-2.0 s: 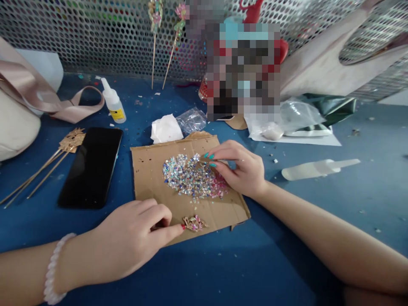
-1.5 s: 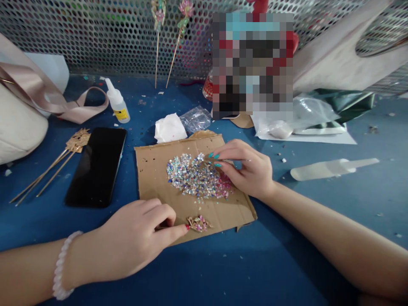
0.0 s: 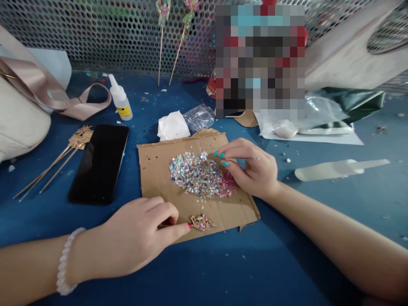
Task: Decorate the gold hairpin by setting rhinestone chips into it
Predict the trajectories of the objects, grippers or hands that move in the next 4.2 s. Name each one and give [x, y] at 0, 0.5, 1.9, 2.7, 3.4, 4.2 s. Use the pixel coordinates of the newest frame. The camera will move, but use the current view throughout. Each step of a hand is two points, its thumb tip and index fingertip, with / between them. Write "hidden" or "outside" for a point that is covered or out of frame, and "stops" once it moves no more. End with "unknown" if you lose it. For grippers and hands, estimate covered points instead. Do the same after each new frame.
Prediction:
metal tweezers: [233, 158] [232, 161] [235, 162] [233, 178] [236, 172] [237, 170]
right hand: [224, 161]/[220, 163] [224, 162]/[218, 163] [219, 165]/[219, 164] [218, 182]/[216, 182] [223, 175]/[220, 176] [227, 172]/[224, 176]

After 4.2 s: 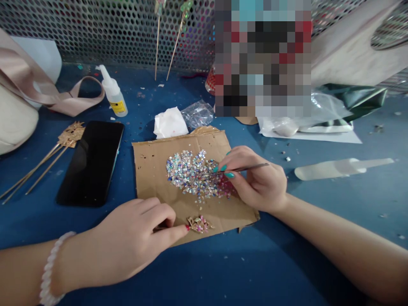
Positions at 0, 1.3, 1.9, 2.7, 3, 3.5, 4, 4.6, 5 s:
metal tweezers: [237, 170] [244, 169] [236, 166] [234, 159] [230, 156] [229, 150] [225, 152] [228, 157] [231, 159]
gold hairpin with pink rhinestones: [197, 224] [197, 227] [207, 256] outside outside stops
left hand: [159, 231]/[189, 229] [159, 231]/[189, 229] [162, 231]/[188, 228] [168, 237]/[186, 227] [170, 233]/[184, 222] [169, 230]/[181, 217] [164, 218]/[176, 209] [165, 212]/[177, 188] [164, 213]/[174, 188]
right hand: [227, 172]/[224, 176] [231, 171]/[228, 175] [228, 169]/[224, 173] [226, 164]/[220, 163] [221, 161]/[217, 153] [217, 157]/[217, 140] [214, 160]/[212, 143] [224, 159]/[221, 160] [227, 158]/[223, 160]

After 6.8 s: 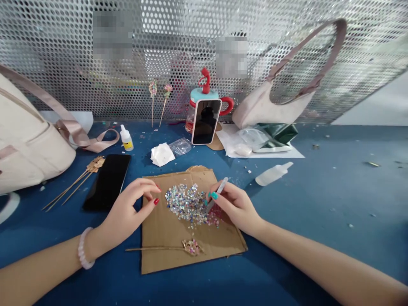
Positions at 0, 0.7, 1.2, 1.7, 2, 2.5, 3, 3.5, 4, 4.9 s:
metal tweezers: [217, 194] [215, 195] [216, 196] [215, 197] [215, 196] [216, 197] [216, 198] [218, 199] [222, 212] [221, 207]
left hand: [152, 197]/[160, 194] [160, 239]/[172, 246] [161, 237]/[173, 244] [164, 241]/[172, 248] [164, 243]/[171, 249] [164, 242]/[171, 249] stops
right hand: [212, 193]/[210, 198] [209, 197]/[208, 201] [209, 198]/[208, 203] [209, 199]/[207, 203] [209, 200]/[208, 203] [210, 200]/[209, 203] [210, 200]/[209, 203] [211, 203]/[209, 206] [216, 216]/[211, 219] [215, 209]/[210, 213]

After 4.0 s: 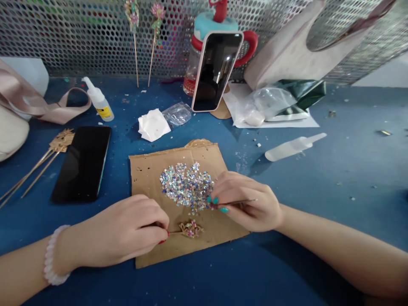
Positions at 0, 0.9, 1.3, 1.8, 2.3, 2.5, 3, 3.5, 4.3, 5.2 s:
right hand: [223, 207]/[217, 212] [222, 197]/[216, 203] [220, 200]/[214, 205] [219, 201]/[215, 206] [220, 201]/[215, 206] [220, 199]/[215, 205] [220, 201]/[215, 206] [218, 202]/[214, 207] [218, 203]/[213, 207] [218, 205]/[213, 209]

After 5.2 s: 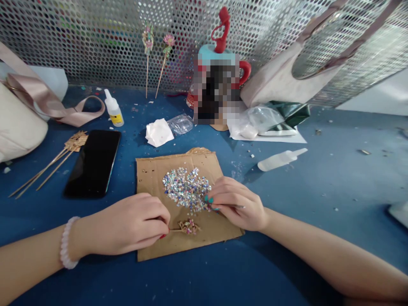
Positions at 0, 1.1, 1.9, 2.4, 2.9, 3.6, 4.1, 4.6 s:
metal tweezers: [224, 204] [225, 204] [224, 202] [227, 201] [224, 219] [219, 213] [215, 214] [211, 209]
left hand: [161, 232]/[166, 237] [160, 231]/[165, 236] [160, 233]/[165, 238] [161, 233]/[166, 238] [161, 232]/[165, 239] [163, 233]/[168, 240] [164, 228]/[169, 234] [171, 238]/[176, 221]
right hand: [215, 205]/[211, 208] [216, 204]/[212, 208] [217, 202]/[213, 208] [221, 202]/[216, 207] [219, 222]/[213, 225] [215, 219]/[211, 221] [209, 218]/[207, 221] [200, 219]/[194, 201]

